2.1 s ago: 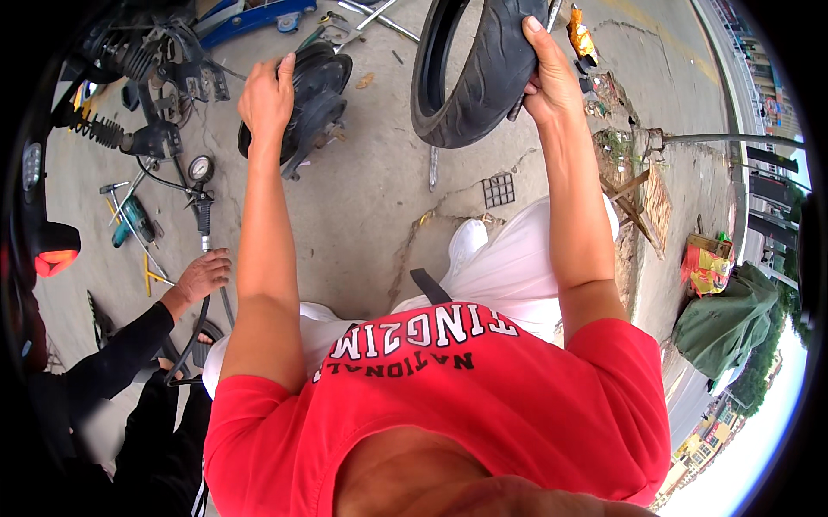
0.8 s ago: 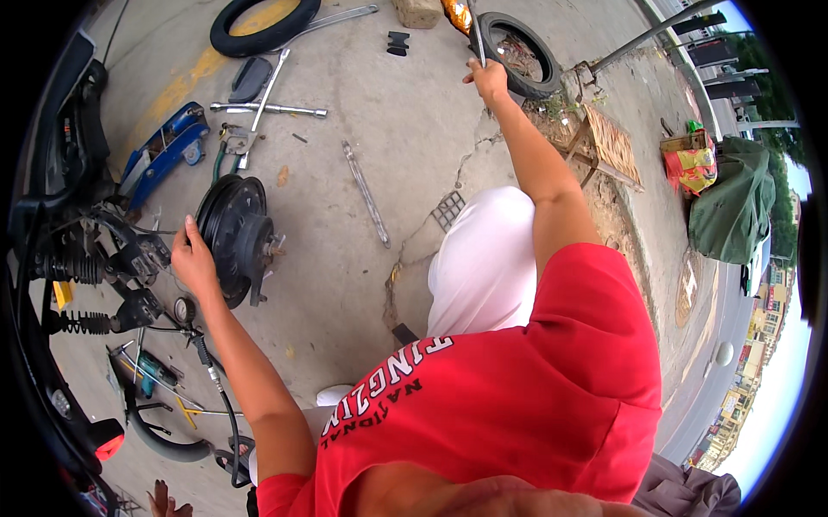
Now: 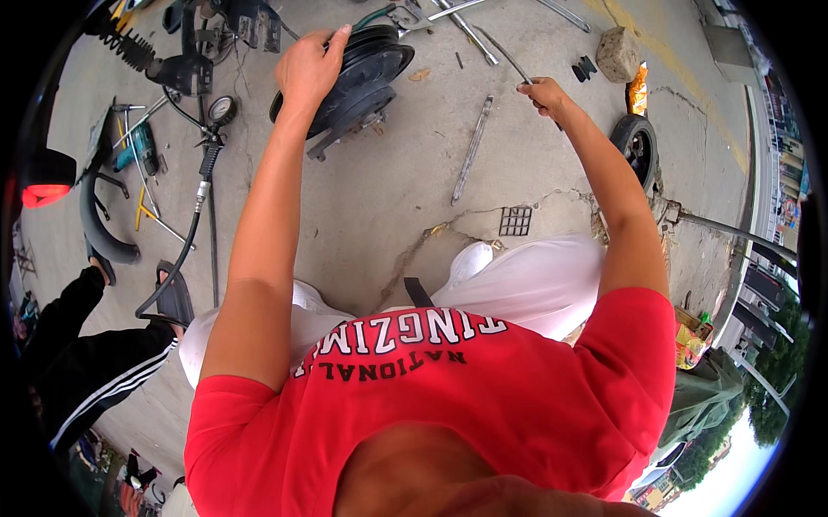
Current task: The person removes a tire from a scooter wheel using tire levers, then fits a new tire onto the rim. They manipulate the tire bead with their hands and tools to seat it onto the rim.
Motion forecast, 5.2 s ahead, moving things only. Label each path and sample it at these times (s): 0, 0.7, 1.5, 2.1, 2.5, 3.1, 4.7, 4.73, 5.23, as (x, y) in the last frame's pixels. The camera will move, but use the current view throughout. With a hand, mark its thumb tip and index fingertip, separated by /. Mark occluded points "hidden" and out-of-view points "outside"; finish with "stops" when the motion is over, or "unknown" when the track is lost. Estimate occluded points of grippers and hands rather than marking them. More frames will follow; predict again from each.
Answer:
black wheel rim with hub motor: (349, 85) (347, 89) (340, 92) (330, 93) (358, 75) (402, 77) (339, 77) (341, 76) (364, 70)
left hand: (347, 31)/(331, 44) (344, 36)/(335, 36) (295, 91)/(287, 87) (268, 117)/(271, 120) (306, 87)/(300, 93) (374, 71)/(369, 77) (275, 101)/(279, 96) (276, 100)/(280, 96) (292, 87)/(294, 86)
right hand: (518, 89)/(523, 94) (488, 82)/(494, 72) (424, 72)/(420, 75) (389, 65)/(386, 39) (421, 39)/(423, 34) (463, 33)/(448, 23) (412, 57)/(415, 58) (413, 57)/(417, 58) (427, 56)/(430, 60)

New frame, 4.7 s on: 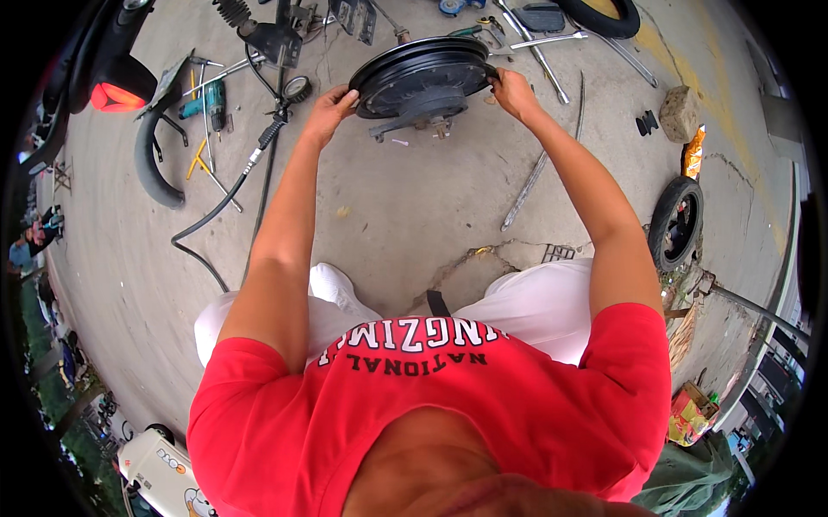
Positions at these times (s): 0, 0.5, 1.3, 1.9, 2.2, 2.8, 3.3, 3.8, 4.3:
black wheel rim with hub motor: (422, 81) (444, 81) (417, 85) (404, 97) (406, 96) (417, 93) stops
left hand: (356, 90)/(360, 87) (375, 81)/(375, 80) (407, 80)/(390, 43) (392, 89)/(378, 58) (401, 87)/(389, 55) (417, 81)/(407, 50) (409, 81)/(396, 50) (411, 79)/(396, 48) (405, 85)/(396, 55)
right hand: (491, 79)/(494, 81) (505, 81)/(506, 86) (466, 93)/(471, 95) (447, 112)/(451, 103) (446, 108)/(450, 105) (445, 68)/(450, 61) (424, 63)/(429, 53) (436, 65)/(428, 56) (421, 69)/(424, 56)

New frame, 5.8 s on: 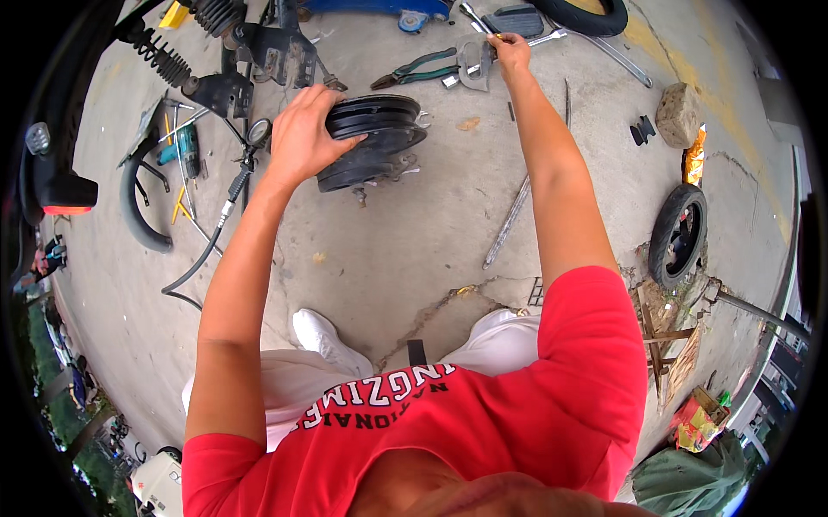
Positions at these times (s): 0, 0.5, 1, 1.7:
black wheel rim with hub motor: (369, 140) (357, 144) (352, 145) (351, 146)
small bent brass valve stem: hidden (407, 81) (381, 123) (386, 123)
right hand: (487, 34)/(495, 34) (422, 90)/(413, 81) (393, 125)/(392, 112) (394, 126)/(394, 117)

